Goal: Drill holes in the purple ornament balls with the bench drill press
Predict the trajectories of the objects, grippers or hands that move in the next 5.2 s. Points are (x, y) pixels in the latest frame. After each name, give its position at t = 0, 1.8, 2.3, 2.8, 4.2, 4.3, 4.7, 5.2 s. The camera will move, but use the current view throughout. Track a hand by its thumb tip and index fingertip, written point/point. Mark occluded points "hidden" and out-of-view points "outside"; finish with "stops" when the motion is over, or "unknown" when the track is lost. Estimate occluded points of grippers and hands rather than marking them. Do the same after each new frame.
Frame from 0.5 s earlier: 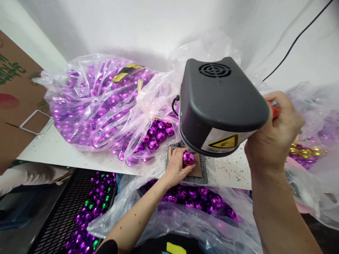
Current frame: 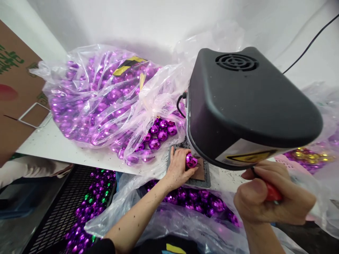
drill press feed lever with red grip: (270, 191) (318, 148) (316, 143) hidden (313, 132) (315, 131) (306, 164) (263, 192)
purple ornament ball: (148, 155) (148, 155) (149, 154) (149, 153) (191, 160) stops
left hand: (194, 166)/(195, 154) (166, 200)/(167, 207) (158, 175)/(163, 171) (148, 158)/(152, 151) (194, 166)/(191, 151) (195, 166)/(191, 151) (196, 164)/(193, 155) (197, 165)/(195, 154)
right hand: (246, 174)/(249, 166) (280, 129)/(269, 132) (278, 128)/(269, 127) unknown

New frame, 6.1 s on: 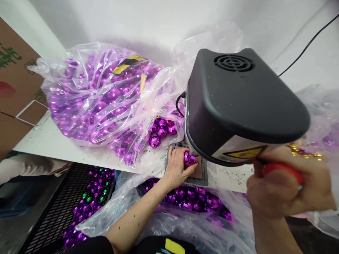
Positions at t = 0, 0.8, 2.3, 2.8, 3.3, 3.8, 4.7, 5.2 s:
drill press feed lever with red grip: (283, 174) (312, 141) hidden (310, 133) (311, 135) (308, 130) (307, 127) (305, 125)
purple ornament ball: (162, 132) (162, 132) (162, 132) (163, 142) (156, 155) (158, 155) (162, 154) (181, 156)
left hand: (194, 163)/(191, 151) (161, 145)/(158, 135) (138, 159)/(138, 148) (159, 139)/(163, 136) (150, 152)/(158, 152) (157, 145)/(161, 142) (156, 146)/(166, 148) (187, 159)/(184, 151)
right hand: (265, 166)/(249, 155) (281, 124)/(259, 130) (279, 120)/(263, 128) (280, 119)/(262, 128) (286, 119)/(264, 125) (278, 117)/(267, 130) (277, 112)/(265, 127) (285, 107)/(260, 119)

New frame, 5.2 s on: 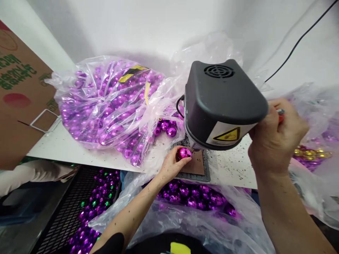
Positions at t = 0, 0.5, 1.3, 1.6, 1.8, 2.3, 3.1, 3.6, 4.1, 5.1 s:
drill press feed lever with red grip: (280, 115) (280, 114) (279, 113) (278, 113) (279, 113) (274, 104) (254, 175) (247, 176) (266, 167) (281, 117)
purple ornament ball: (184, 154) (186, 154) (183, 154) (189, 155) (191, 156) (192, 156) (192, 156) (192, 155) (191, 156) hidden
left hand: (190, 157)/(186, 149) (191, 153)/(189, 151) (183, 152)/(183, 149) (191, 158)/(188, 149) (194, 159)/(191, 149) (196, 159)/(193, 151) (198, 161)/(194, 151) (197, 161)/(195, 152) (198, 161)/(195, 151) (174, 134)/(172, 129)
right hand: (261, 102)/(248, 114) (264, 104)/(249, 115) (264, 102)/(249, 113) (263, 102)/(249, 114) (263, 102)/(249, 114) (254, 92)/(247, 106) (235, 164)/(232, 160) (232, 165)/(227, 162) (241, 153)/(236, 148) (255, 104)/(247, 115)

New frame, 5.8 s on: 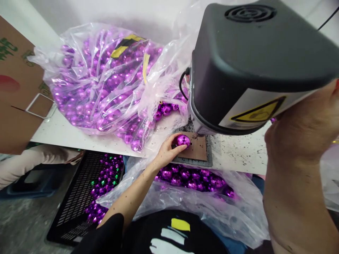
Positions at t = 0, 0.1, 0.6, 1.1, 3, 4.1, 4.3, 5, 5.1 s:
drill press feed lever with red grip: (333, 79) (333, 78) (335, 80) (336, 79) (269, 160) (323, 101) (329, 101) (328, 97) (328, 97)
purple ornament ball: (183, 142) (183, 142) (190, 140) (193, 142) (194, 142) hidden hidden hidden hidden
purple ornament ball: hidden hidden hidden hidden hidden hidden (162, 131) (187, 139) (188, 139)
left hand: (186, 144)/(183, 134) (187, 145)/(185, 135) (193, 145)/(189, 133) (197, 147)/(194, 136) (199, 146)/(198, 138) unknown
right hand: (327, 58)/(285, 90) (324, 58)/(283, 88) (322, 59)/(283, 90) (326, 59)/(277, 86) (243, 145)/(241, 138) (290, 89)/(276, 99) (293, 87)/(279, 97) (301, 82)/(278, 96) (301, 82)/(278, 97)

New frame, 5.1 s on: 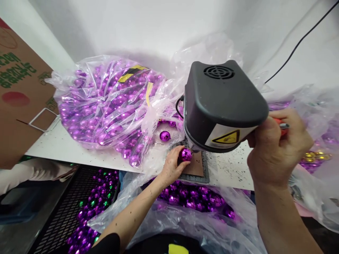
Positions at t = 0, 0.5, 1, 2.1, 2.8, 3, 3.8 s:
drill press feed lever with red grip: (281, 126) (281, 127) (251, 174) (263, 168) (277, 141) (279, 141) (280, 138)
purple ornament ball: (165, 136) (165, 136) (165, 136) (165, 136) (166, 135) (170, 139) (188, 157)
left hand: (189, 160)/(186, 147) (195, 161)/(190, 151) (196, 162)/(193, 154) (196, 161)/(193, 150) (170, 135)/(166, 129) (173, 137)/(172, 136) (193, 163)/(190, 150)
right hand: (260, 116)/(251, 122) (264, 118)/(251, 123) (232, 165)/(232, 159) (241, 160)/(238, 153) (257, 134)/(249, 135) (257, 131)/(248, 134) (259, 130)/(250, 133)

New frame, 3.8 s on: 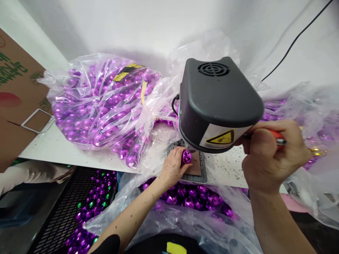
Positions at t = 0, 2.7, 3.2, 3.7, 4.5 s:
drill press feed lever with red grip: (276, 137) (278, 112) (277, 110) (274, 107) (270, 101)
right hand: (255, 129)/(246, 132) (259, 103)/(248, 116) (257, 102)/(246, 111) (254, 100)/(245, 111) (257, 95)/(243, 110)

